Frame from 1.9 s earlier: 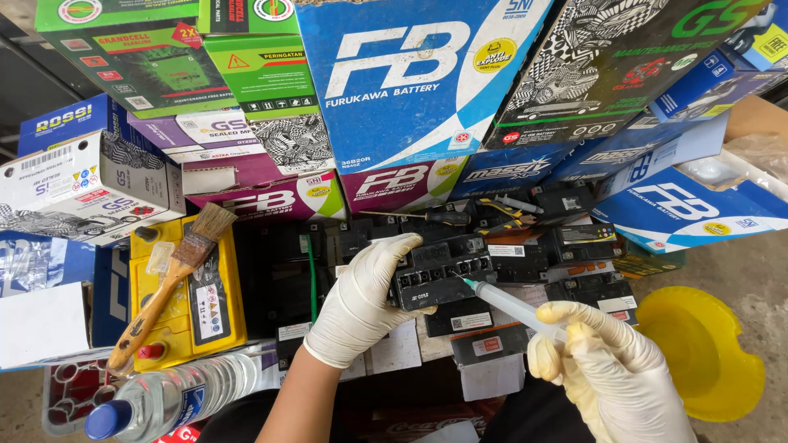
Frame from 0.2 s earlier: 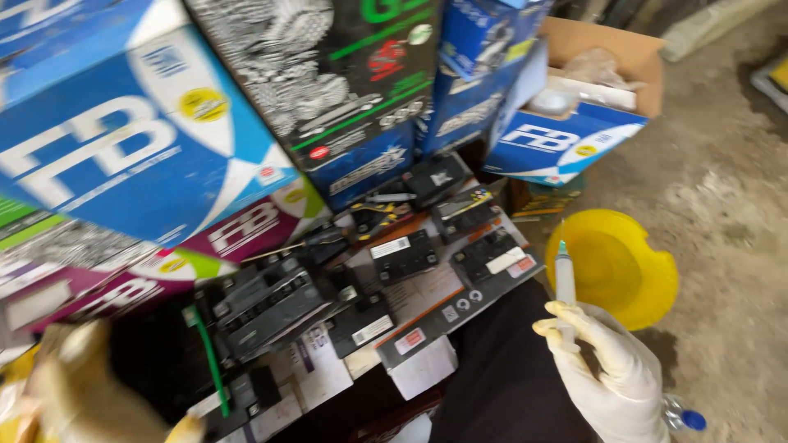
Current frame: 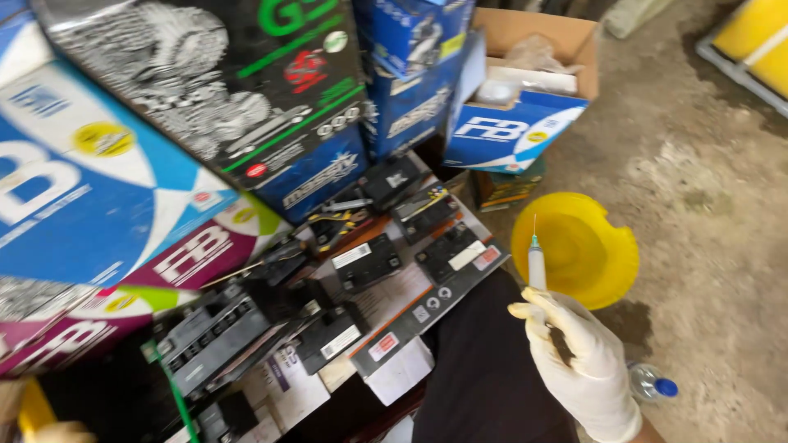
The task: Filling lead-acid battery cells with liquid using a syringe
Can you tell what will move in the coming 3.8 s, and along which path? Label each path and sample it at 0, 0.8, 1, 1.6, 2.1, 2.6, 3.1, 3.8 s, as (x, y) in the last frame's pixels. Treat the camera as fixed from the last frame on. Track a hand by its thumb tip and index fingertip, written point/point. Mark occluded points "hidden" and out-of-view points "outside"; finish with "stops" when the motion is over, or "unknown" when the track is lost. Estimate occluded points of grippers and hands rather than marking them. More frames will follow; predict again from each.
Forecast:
clear plastic syringe with green needle hub: (537, 273) (588, 281) (586, 275) (578, 275) (565, 272) stops
right hand: (534, 318)/(530, 295) (575, 298)/(576, 284) (582, 295)/(579, 290) (584, 298)/(581, 297) (565, 298)/(556, 282) (556, 290)/(551, 277) (560, 287)/(560, 270) (560, 287)/(557, 269)

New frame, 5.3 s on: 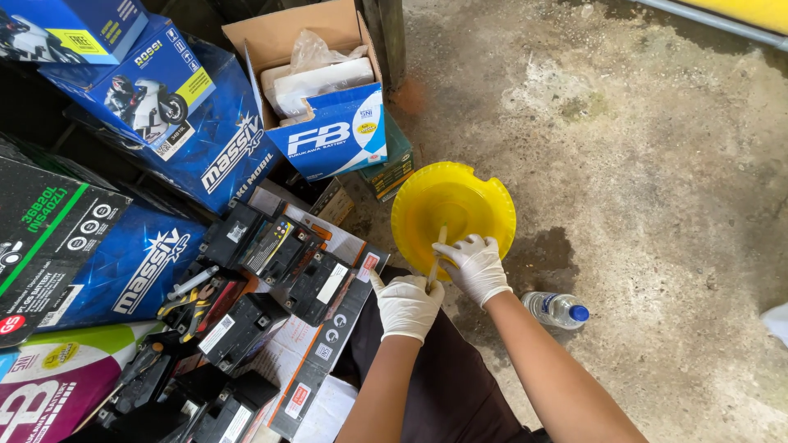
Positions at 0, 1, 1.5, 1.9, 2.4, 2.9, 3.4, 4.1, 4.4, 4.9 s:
left hand: (440, 281)/(426, 295) (440, 281)/(426, 293) (440, 280)/(425, 295) (441, 281)/(426, 294) (441, 281)/(426, 295) (442, 280)/(427, 296) (441, 281)/(427, 296) (439, 282)/(425, 294) (439, 282)/(426, 294) (453, 293)/(431, 300)

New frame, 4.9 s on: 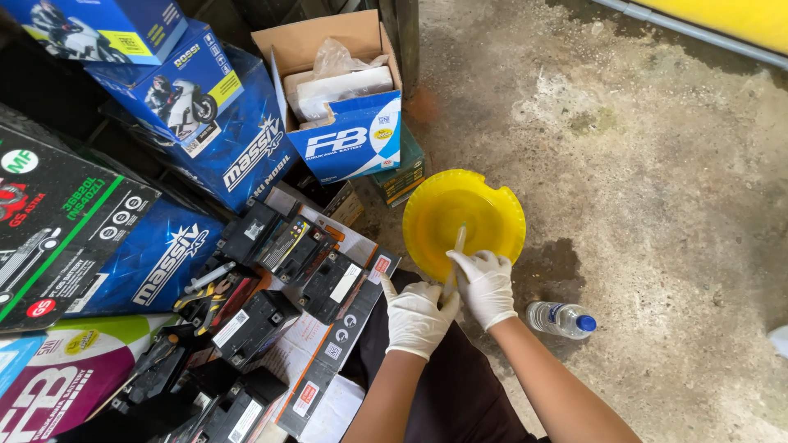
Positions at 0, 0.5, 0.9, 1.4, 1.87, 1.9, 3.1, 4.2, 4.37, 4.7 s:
clear plastic syringe with green needle hub: (457, 252) (453, 263) (309, 380) outside outside outside outside outside outside outside
left hand: (464, 296)/(442, 302) (414, 348)/(400, 323) outside/(255, 400) outside outside outside outside outside stops
right hand: (460, 267)/(450, 258) (455, 292)/(444, 280) (319, 412)/(308, 416) outside outside outside outside outside outside outside

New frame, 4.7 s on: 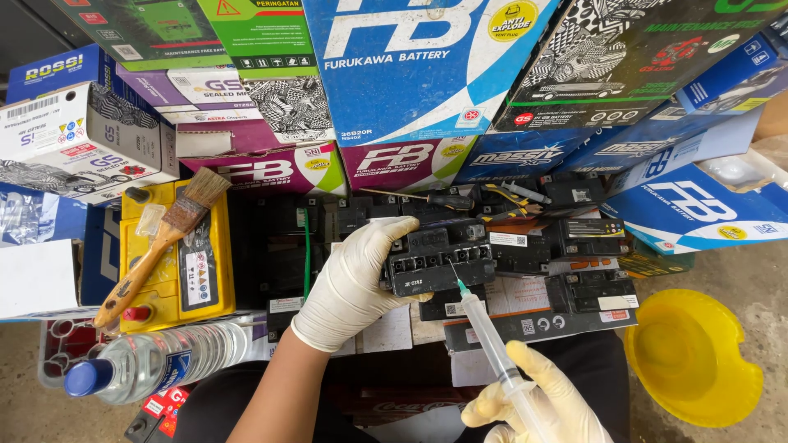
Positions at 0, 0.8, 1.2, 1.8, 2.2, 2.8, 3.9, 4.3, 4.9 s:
right hand: (539, 422)/(511, 354) (514, 352)/(497, 395) (510, 352)/(501, 394) (511, 352)/(495, 394) (512, 351)/(496, 397) (513, 351)/(496, 400) (511, 350)/(496, 396) (512, 348)/(499, 391) (517, 342)/(502, 392)

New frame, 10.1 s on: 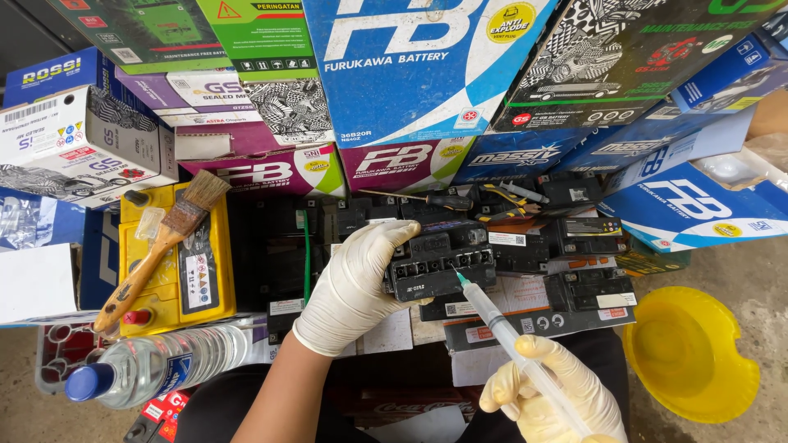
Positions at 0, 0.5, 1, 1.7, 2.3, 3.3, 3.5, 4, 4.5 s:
right hand: (520, 341)/(509, 389) (521, 342)/(511, 388) (524, 346)/(513, 385) (523, 349)/(504, 360) (526, 366)/(508, 350) (520, 342)/(514, 394) (526, 354)/(517, 381) (586, 426)/(516, 352) (583, 423)/(516, 353)

